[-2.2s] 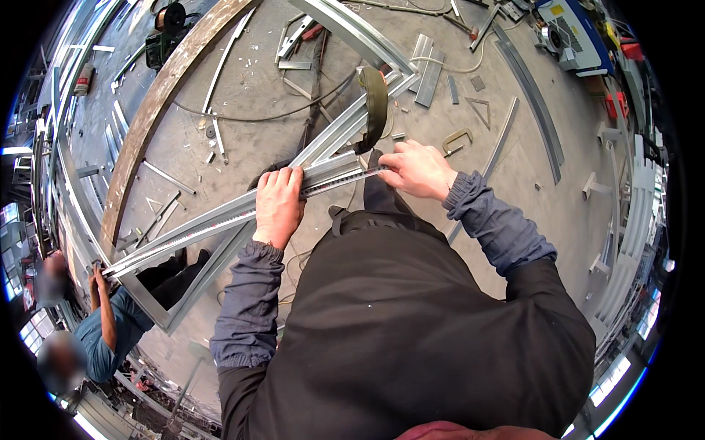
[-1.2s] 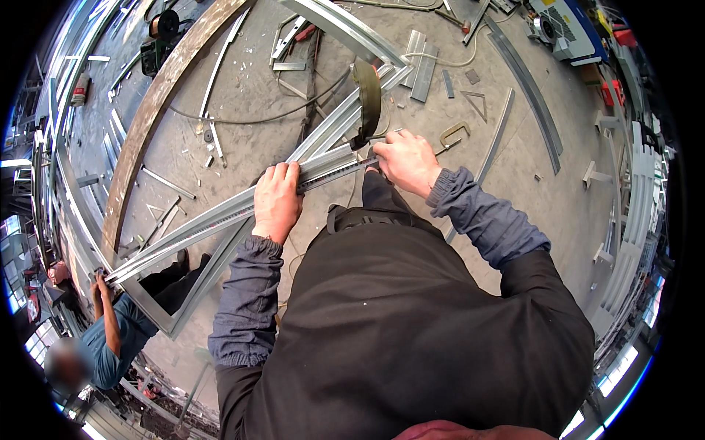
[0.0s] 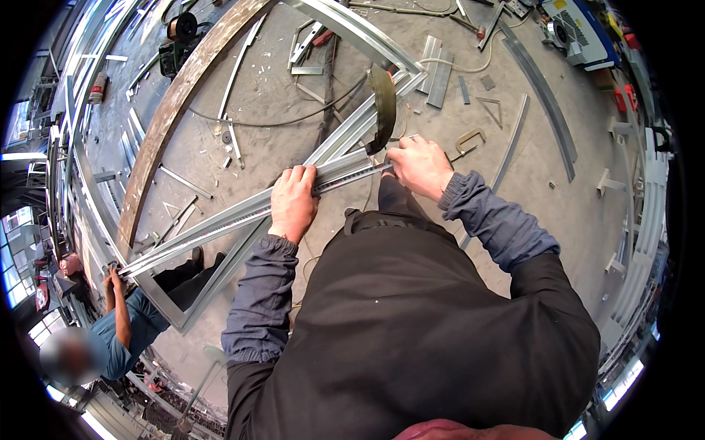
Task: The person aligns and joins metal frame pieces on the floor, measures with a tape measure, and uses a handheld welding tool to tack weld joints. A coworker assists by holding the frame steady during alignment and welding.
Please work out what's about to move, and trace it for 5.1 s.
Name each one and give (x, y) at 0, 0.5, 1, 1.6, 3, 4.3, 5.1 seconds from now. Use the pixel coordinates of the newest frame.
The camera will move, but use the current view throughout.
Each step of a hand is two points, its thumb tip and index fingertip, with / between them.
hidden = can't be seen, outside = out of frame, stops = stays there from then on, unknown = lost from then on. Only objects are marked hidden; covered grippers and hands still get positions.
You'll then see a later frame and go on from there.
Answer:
red tape measure: (395, 164) (394, 164) (392, 143) (395, 133) (385, 141) (389, 147) (388, 168)
long grooved metal profile: (256, 210) (256, 209) (243, 216) (230, 222) (251, 209) (253, 209) (247, 208)
left hand: (314, 196)/(312, 168) (315, 197)/(312, 171) (311, 186)/(313, 172) (313, 182)/(316, 170) (310, 196)/(309, 167) stops
right hand: (394, 167)/(398, 160) (398, 161)/(397, 160) (392, 139)/(391, 135) (393, 132)/(396, 131) (386, 138)/(385, 138) (387, 147)/(390, 146) (385, 170)/(392, 166)

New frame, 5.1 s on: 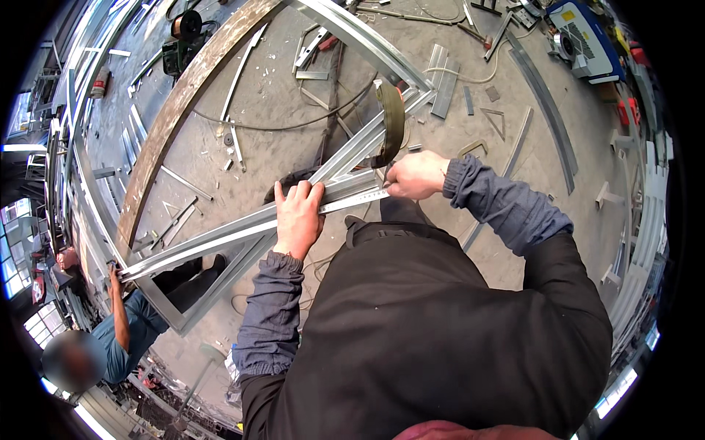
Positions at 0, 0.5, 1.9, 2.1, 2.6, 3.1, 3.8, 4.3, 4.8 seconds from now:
red tape measure: (394, 188) (394, 201) (383, 215) (391, 220) (429, 216) (416, 152) (385, 55) (384, 58) (408, 73)
long grooved metal profile: (253, 223) (258, 225) (256, 227) (254, 227) (254, 228) (251, 227) (248, 225) (239, 223) (249, 220)
left hand: (319, 211)/(319, 185) (318, 209)/(327, 192) (335, 229)/(346, 202) (321, 214)/(343, 202) (311, 215)/(341, 204) (313, 212)/(342, 202) (315, 217)/(335, 192) (317, 214)/(335, 187) (313, 218)/(336, 194)
right hand: (393, 191)/(398, 185) (392, 201)/(396, 197) (382, 218)/(384, 214) (392, 222)/(393, 218) (431, 214)/(433, 212) (492, 222)/(500, 216) (378, 59)/(385, 44) (381, 70)/(376, 44) (408, 69)/(402, 55)

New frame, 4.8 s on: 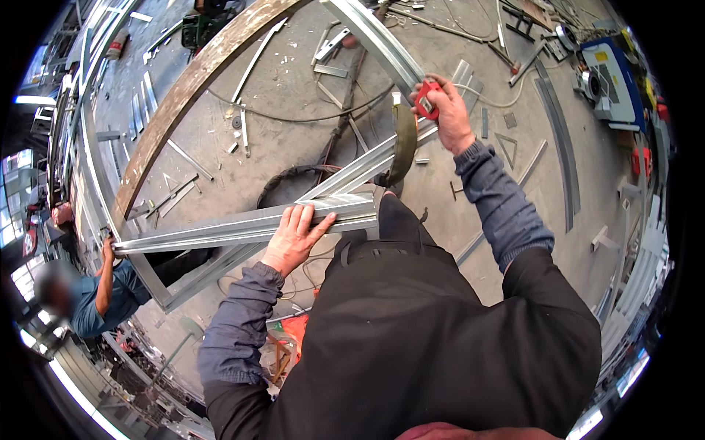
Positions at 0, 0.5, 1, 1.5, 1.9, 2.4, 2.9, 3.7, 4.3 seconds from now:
red tape measure: (426, 99) (399, 205) (386, 202) (390, 196) (395, 194) (394, 192) (385, 195) (402, 195) (422, 81)
long grooved metal profile: (245, 228) (257, 233) (258, 234) (259, 233) (259, 233) (258, 232) (258, 233) (261, 232) (253, 233)
right hand: (427, 96)/(424, 78) (406, 198)/(409, 184) (392, 195)/(401, 178) (397, 188)/(406, 173) (400, 187)/(409, 172) (403, 185)/(411, 170) (392, 187)/(404, 170) (410, 189)/(422, 176) (417, 90)/(422, 62)

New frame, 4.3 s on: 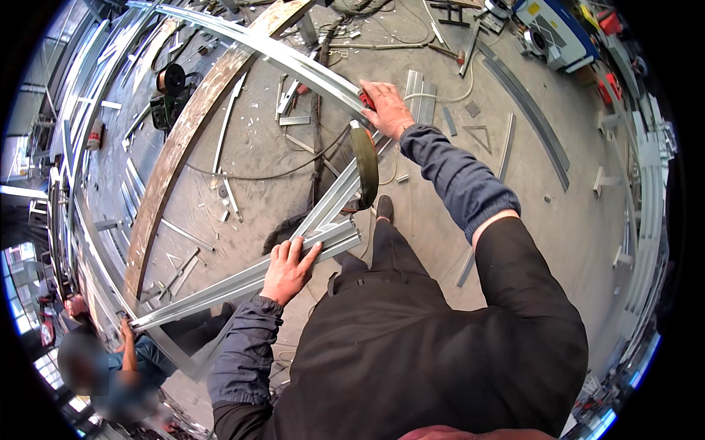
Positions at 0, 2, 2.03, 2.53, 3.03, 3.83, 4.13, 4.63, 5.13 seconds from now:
handheld welding gun with green-sleeved hose: (365, 157) (300, 73) (309, 71) (419, 21) (573, 195) (411, 263) (402, 278) (390, 278) (387, 268)
long grooved metal profile: (251, 278) (238, 285) (237, 285) (245, 283) (244, 280) stops
left hand: (306, 266)/(319, 243) (315, 266)/(316, 232) (314, 265)/(316, 232) (310, 267)/(311, 232) (318, 260)/(312, 227) stops
right hand: (365, 110)/(361, 83) (438, 203)/(417, 146) (440, 205)/(418, 155) (486, 265)/(475, 208) (538, 290)/(494, 254) (428, 297)/(413, 263) (418, 298)/(409, 276) (405, 295)/(400, 274) (399, 281)/(398, 263)

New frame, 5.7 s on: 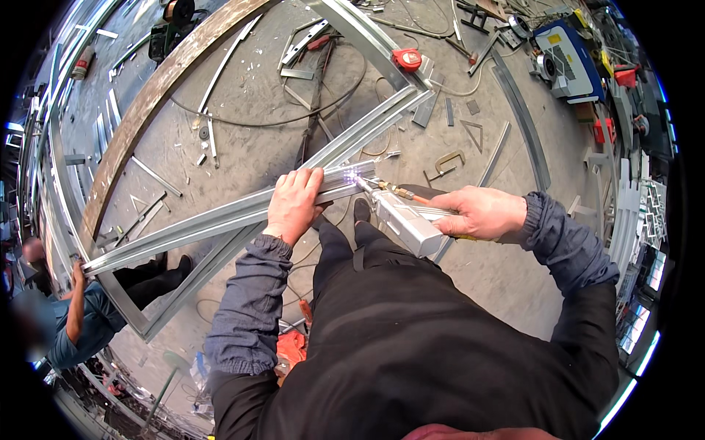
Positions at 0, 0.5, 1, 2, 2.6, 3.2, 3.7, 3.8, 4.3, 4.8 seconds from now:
handheld welding gun with green-sleeved hose: (404, 218) (406, 218) (408, 217) (413, 216) (430, 212) (443, 156) (419, 149) (416, 145) stops
right hand: (433, 228)/(426, 213) (435, 226)/(430, 212) (437, 225)/(432, 212) (440, 224)/(437, 212) (459, 218)/(445, 210) (467, 149)/(450, 165) (444, 133)/(434, 153) (440, 129)/(434, 152) stops

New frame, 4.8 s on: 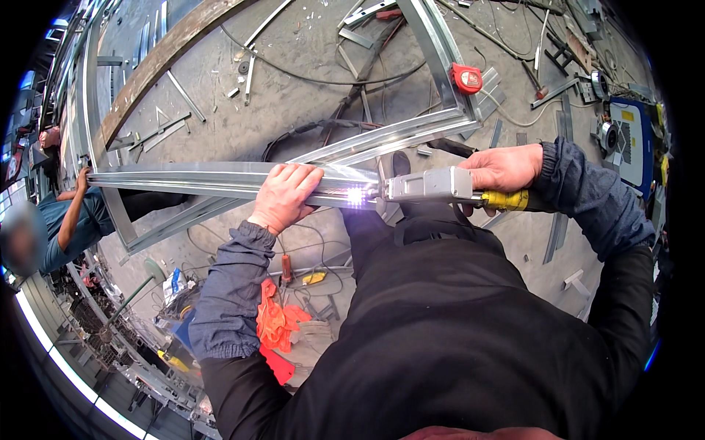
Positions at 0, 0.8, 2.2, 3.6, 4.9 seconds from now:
handheld welding gun with green-sleeved hose: (427, 186) (432, 190) (399, 172) (143, 216) (134, 214)
long grooved metal profile: (227, 180) (229, 181) (191, 172) (156, 169) (155, 163)
left hand: (309, 206)/(321, 171) (309, 204)/(320, 171) (298, 182)/(301, 160) (179, 169)/(173, 161) (182, 169)/(178, 161)
right hand: (455, 187)/(449, 203) (461, 188)/(457, 207) (424, 226)/(391, 194) (146, 236)/(151, 219) (130, 230)/(142, 216)

